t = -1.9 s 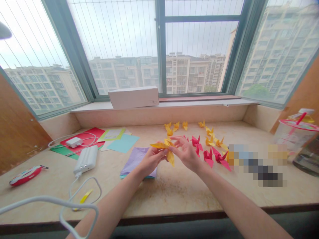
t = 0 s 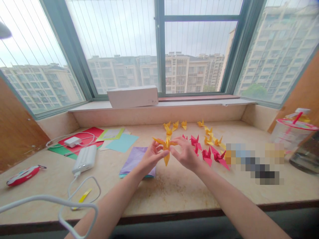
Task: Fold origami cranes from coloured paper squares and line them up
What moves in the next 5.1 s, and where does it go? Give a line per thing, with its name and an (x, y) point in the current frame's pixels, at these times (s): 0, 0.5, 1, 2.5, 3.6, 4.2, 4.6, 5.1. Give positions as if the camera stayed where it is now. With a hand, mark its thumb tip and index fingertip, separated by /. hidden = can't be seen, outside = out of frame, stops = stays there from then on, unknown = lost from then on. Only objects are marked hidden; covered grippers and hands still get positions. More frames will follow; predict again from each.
left hand: (169, 151)/(164, 144) (169, 150)/(165, 143) (168, 148)/(164, 139) (160, 141)/(161, 142) (165, 146)/(166, 143) (164, 144)/(164, 143) (168, 153)/(165, 146) (168, 151)/(166, 144)
right hand: (171, 148)/(169, 145) (171, 148)/(168, 142) (175, 142)/(170, 142) (169, 153)/(168, 152) (171, 146)/(172, 147) (171, 146)/(170, 145) (171, 147)/(169, 149) (171, 147)/(167, 145)

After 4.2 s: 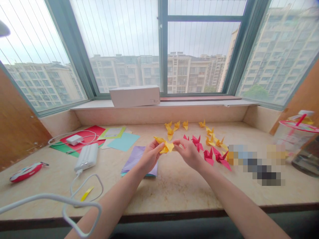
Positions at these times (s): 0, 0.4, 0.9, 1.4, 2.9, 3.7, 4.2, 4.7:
left hand: (167, 144)/(167, 142) (171, 152)/(168, 146) (170, 151)/(168, 143) (171, 152)/(170, 146) (169, 150)/(173, 151) (165, 147)/(166, 141) (171, 152)/(171, 145) (170, 149)/(169, 142)
right hand: (173, 146)/(172, 145) (173, 146)/(171, 149) (174, 147)/(170, 145) (173, 148)/(168, 147) (179, 142)/(179, 148) (175, 144)/(174, 138) (170, 148)/(168, 143) (173, 146)/(172, 144)

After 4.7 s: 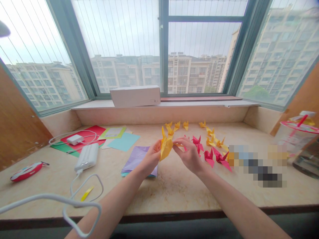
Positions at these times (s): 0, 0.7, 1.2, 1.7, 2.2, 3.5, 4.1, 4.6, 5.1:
yellow origami crane paper: (166, 146) (165, 140) (166, 138) (167, 139) (166, 136) (168, 142) stops
left hand: (170, 149)/(170, 142) (169, 147)/(168, 142) (167, 145)/(164, 140) (168, 147)/(169, 144) (167, 144)/(163, 141) (171, 148)/(165, 142) (167, 145)/(169, 146) stops
right hand: (174, 146)/(172, 144) (172, 153)/(165, 148) (172, 146)/(170, 145) (178, 146)/(174, 144) (173, 147)/(168, 147) (173, 150)/(168, 145) (172, 150)/(170, 145) (171, 149)/(170, 145) (175, 143)/(172, 140)

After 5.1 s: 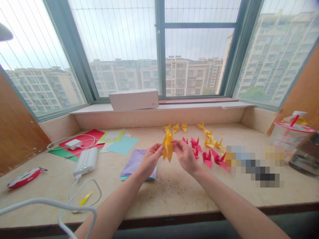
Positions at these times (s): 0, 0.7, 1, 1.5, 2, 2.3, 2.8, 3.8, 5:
left hand: (166, 146)/(167, 148) (167, 149)/(165, 145) (166, 148)/(163, 147) (165, 147)/(162, 148) (165, 146)/(161, 143) (160, 143)/(158, 137) (164, 149)/(163, 140) (167, 148)/(165, 144) (161, 145)/(161, 147)
right hand: (173, 145)/(171, 142) (168, 150)/(168, 148) (170, 148)/(169, 149) (171, 146)/(170, 144) (173, 145)/(170, 139) (169, 152)/(166, 145) (171, 149)/(168, 148) (172, 148)/(174, 157) (177, 139)/(173, 144)

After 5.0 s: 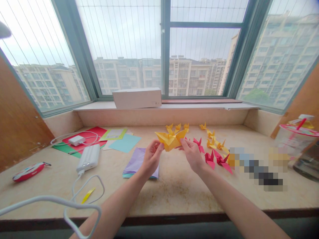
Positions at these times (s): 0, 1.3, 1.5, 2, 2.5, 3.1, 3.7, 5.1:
yellow origami crane paper: (171, 140) (174, 143) (175, 143) (177, 143) (175, 147) (169, 145) (175, 151) (144, 163)
left hand: (164, 144)/(164, 146) (167, 149)/(167, 137) (167, 150)/(166, 136) (169, 153)/(168, 135) (169, 150)/(167, 135) (161, 143)/(154, 129) (172, 155)/(173, 147) (156, 161)/(154, 153)
right hand: (181, 139)/(175, 143) (181, 141)/(177, 142) (184, 139)/(183, 138) (189, 138)/(186, 131) (186, 141)/(185, 134) (179, 140)/(179, 140) (187, 136)/(183, 141) (176, 147)/(174, 148)

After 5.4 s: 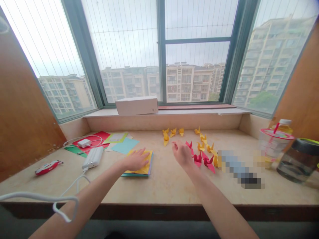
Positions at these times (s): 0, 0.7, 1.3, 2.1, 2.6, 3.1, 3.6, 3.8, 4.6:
red origami crane: (178, 146) (177, 147) (172, 144) (162, 146) (163, 147) (163, 146) (164, 146) (163, 149) (163, 149)
right hand: (175, 145)/(172, 146) (179, 145)/(180, 147) (176, 144)/(173, 145) (171, 144)/(171, 143) (170, 146)/(171, 146) (166, 149)/(165, 144) (167, 149)/(165, 146) (165, 152)/(162, 146) (169, 147)/(166, 144)

